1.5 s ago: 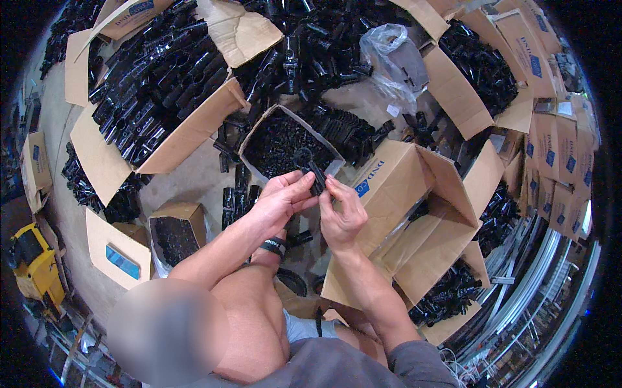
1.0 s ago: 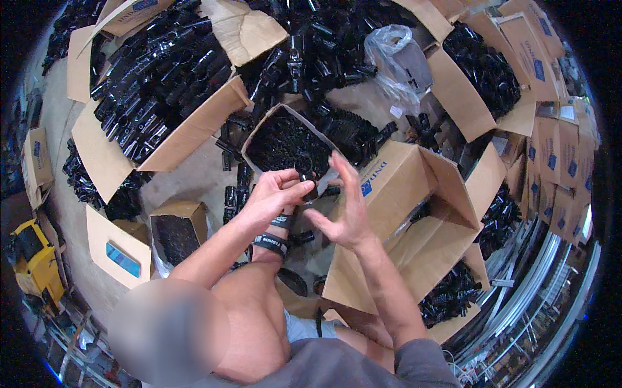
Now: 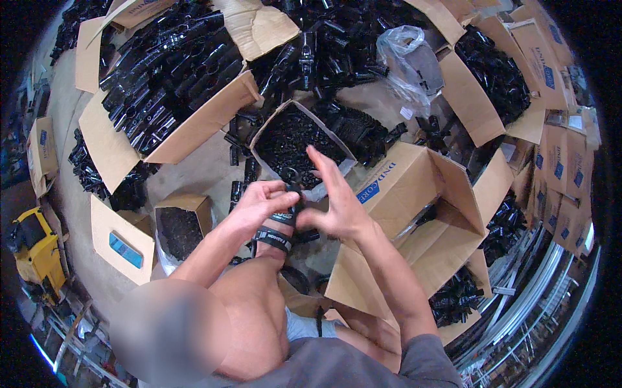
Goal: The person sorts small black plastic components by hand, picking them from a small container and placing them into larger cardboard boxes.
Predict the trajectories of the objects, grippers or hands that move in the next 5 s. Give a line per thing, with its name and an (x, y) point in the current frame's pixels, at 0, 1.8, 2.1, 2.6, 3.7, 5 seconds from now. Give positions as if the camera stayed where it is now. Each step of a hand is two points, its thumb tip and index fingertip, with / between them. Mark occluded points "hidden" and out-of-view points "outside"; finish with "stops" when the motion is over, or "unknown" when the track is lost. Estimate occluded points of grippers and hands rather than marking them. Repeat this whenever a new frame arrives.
black pipe clamp joint: (294, 197) (294, 166) (294, 174) (290, 169) (278, 161) (283, 155)
left hand: (295, 197)/(293, 197) (298, 183)/(303, 167) (300, 190)/(304, 175) (287, 183)/(281, 163) (271, 165)/(273, 160) (278, 166)/(272, 160)
right hand: (298, 202)/(310, 151) (311, 172)/(309, 168) (313, 176)/(312, 172) (291, 177)/(289, 171) (304, 152)/(307, 145) (297, 167)/(296, 160)

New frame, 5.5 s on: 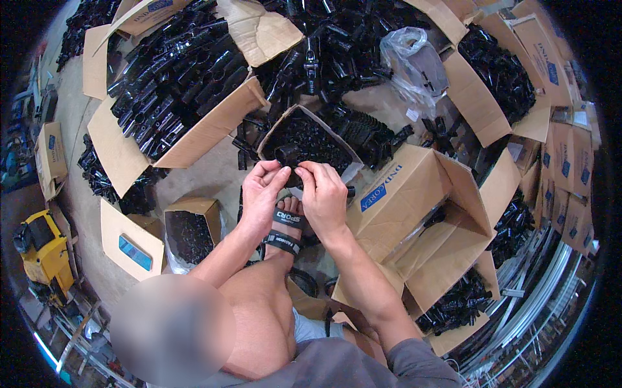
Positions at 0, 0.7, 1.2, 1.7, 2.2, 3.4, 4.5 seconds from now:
right hand: (304, 170)/(304, 167) (303, 173)/(304, 165) (302, 170)/(306, 169) (304, 167)/(308, 169) (306, 164)/(307, 174) (308, 166)/(305, 183) (306, 170)/(309, 168)

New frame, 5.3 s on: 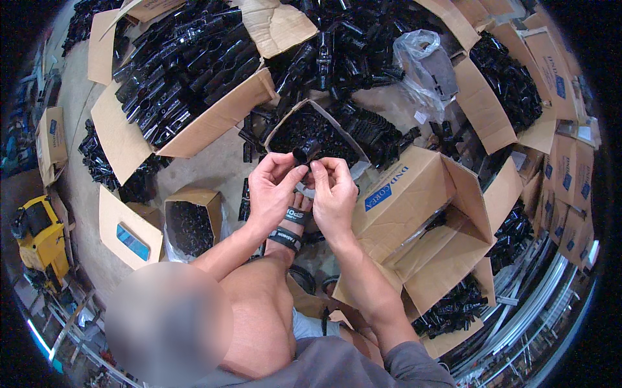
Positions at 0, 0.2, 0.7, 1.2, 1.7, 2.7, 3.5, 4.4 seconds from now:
black pipe clamp joint: (306, 154) (304, 153) (304, 153) (304, 152) (304, 153) (168, 165) hidden hidden
black pipe clamp joint: hidden hidden hidden hidden hidden hidden (405, 139) (336, 188)
left hand: (302, 169)/(294, 163) (301, 168)/(293, 162) (301, 169)/(293, 160) (300, 168)/(291, 159) (302, 169)/(293, 161) (173, 174)/(165, 167) (315, 175)/(315, 154) (327, 197)/(331, 187)
right hand: (316, 163)/(314, 169) (313, 168)/(317, 162) (315, 169)/(318, 162) (314, 166)/(316, 164) (320, 160)/(318, 167) (387, 121)/(388, 117) (418, 138)/(418, 134) (340, 189)/(346, 172)

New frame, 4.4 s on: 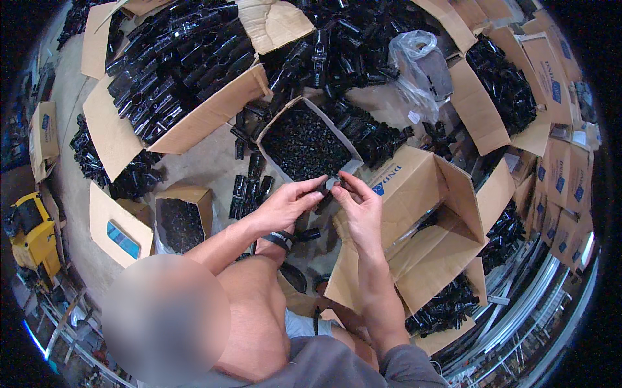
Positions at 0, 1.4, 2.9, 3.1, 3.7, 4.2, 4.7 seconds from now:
black pipe clamp joint: (328, 186) (262, 172) (276, 171) (274, 164) (270, 160) (275, 159) (279, 162)
small black nut: hidden hidden hidden hidden hidden (296, 151) (286, 166)
left hand: (320, 196)/(324, 186) (264, 179)/(269, 170) (274, 181)/(273, 167) (272, 175)/(268, 163) (268, 170)/(263, 158) (275, 172)/(267, 159) (280, 172)/(270, 159)
right hand: (333, 188)/(339, 171) (276, 141)/(276, 133) (288, 177)/(288, 172) (313, 153)/(312, 149) (294, 155)/(295, 147) (299, 154)/(300, 148) (289, 166)/(292, 163)

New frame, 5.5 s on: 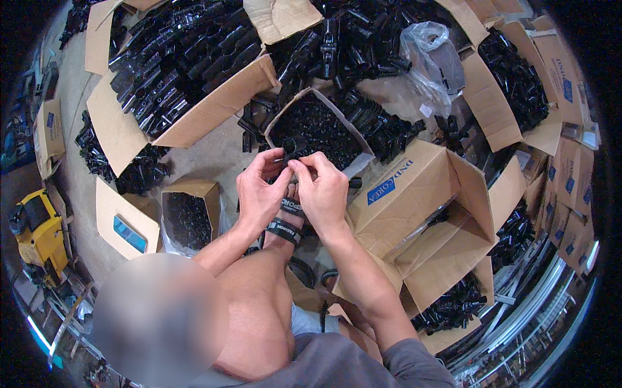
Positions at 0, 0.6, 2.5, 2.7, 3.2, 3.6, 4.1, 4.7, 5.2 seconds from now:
black pipe clamp joint: hidden hidden (377, 125) (384, 133) (346, 168) (342, 175) (337, 177) (326, 187) (312, 190)
left hand: (290, 166)/(280, 152) (292, 165)/(282, 151) (309, 162)/(307, 140) (338, 163)/(337, 137) (346, 185)/(352, 182) (335, 193)/(334, 178) (331, 202)/(328, 175) (324, 209)/(322, 188) (314, 213)/(315, 195)
right hand: (295, 161)/(304, 165) (294, 160)/(307, 165) (393, 121)/(396, 117) (403, 130)/(406, 124) (361, 168)/(357, 150) (347, 173)/(353, 157) (342, 182)/(347, 161) (330, 188)/(330, 165) (316, 189)/(314, 169)

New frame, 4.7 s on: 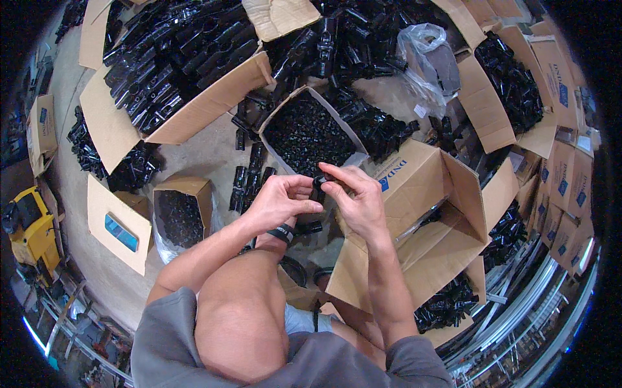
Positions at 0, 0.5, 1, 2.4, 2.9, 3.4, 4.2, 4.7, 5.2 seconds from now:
black pipe clamp joint: (320, 186) (306, 189) (307, 181) (263, 158) (274, 157) (282, 156) (275, 162) (277, 159) (278, 154)
small black bolt: hidden hidden hidden (284, 142) (288, 158) (293, 165) hidden hidden hidden
left hand: (317, 208)/(315, 187) (307, 212)/(309, 194) (306, 209)/(306, 183) (267, 171)/(264, 163) (277, 174)/(271, 163) (287, 182)/(281, 160) (279, 174)/(280, 163) (283, 173)/(278, 157) (286, 171)/(275, 156)
right hand: (324, 187)/(324, 164) (310, 188)/(308, 168) (312, 192)/(313, 161) (287, 139)/(289, 136) (296, 157)/(299, 156) (296, 169)/(299, 162) (310, 151)/(310, 148) (316, 139)/(321, 139) (318, 142)/(322, 135)

